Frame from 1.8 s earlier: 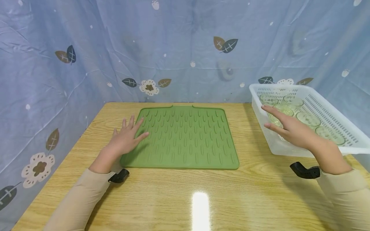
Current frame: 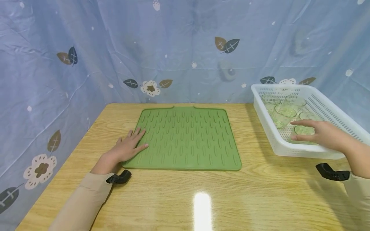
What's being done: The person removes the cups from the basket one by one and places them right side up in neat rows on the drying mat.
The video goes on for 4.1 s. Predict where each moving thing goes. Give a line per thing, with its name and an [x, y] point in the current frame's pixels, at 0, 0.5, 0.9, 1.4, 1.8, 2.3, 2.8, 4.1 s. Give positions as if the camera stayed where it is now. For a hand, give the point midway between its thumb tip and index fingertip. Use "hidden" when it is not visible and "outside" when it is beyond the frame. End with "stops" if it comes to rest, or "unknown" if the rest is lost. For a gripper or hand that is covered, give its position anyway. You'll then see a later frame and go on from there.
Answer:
clear green glass cup: [302, 135] [302, 135] [302, 135] [295, 134] [295, 133] [296, 131] [297, 127] [295, 115]

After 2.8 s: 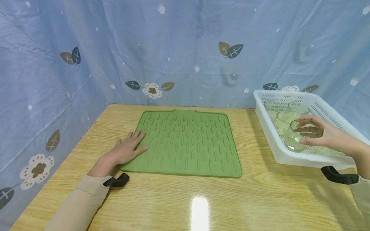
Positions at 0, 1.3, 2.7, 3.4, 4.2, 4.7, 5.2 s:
clear green glass cup: [301, 135] [298, 122] [255, 116] [227, 116] [201, 117] [187, 117] [175, 118]
right hand: [301, 132] [296, 117] [252, 109] [224, 109] [198, 110] [183, 110] [172, 110]

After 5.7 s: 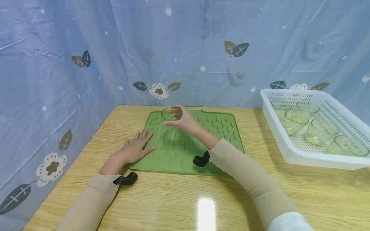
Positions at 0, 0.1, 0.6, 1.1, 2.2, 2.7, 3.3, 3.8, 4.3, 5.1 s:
clear green glass cup: [172, 121] [171, 121] [169, 123] [168, 124] stops
right hand: [168, 114] [167, 114] [166, 116] [165, 117] [164, 118] [163, 118] [167, 119] [174, 119] [185, 115] [214, 119]

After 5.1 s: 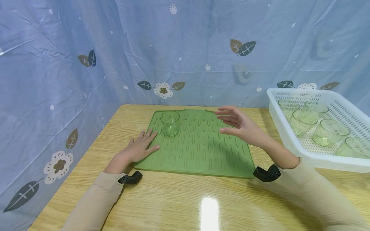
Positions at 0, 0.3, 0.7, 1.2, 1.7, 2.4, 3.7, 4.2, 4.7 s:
right hand: [219, 119] [232, 123] [256, 122] [284, 121] [301, 120] [322, 119] unknown

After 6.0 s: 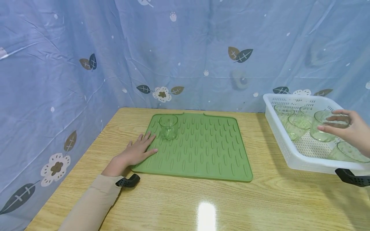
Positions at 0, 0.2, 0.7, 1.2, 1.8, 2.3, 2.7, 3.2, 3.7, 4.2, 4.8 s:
clear green glass cup: [327, 126] [327, 124] [323, 121] [309, 118] [291, 116] [272, 116] [256, 117] [238, 117] [222, 121] [209, 124] [200, 127]
right hand: [330, 117] [328, 114] [321, 112] [307, 111] [290, 110] [271, 110] [254, 110] [236, 111] [220, 114] [206, 116] [198, 121]

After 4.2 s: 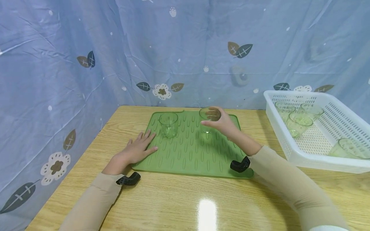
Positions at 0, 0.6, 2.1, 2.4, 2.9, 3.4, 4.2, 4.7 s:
clear green glass cup: [209, 122] [200, 125] [194, 126] stops
right hand: [206, 114] [198, 119] [193, 122] [195, 123] [201, 123] [212, 121] [240, 131] [269, 129]

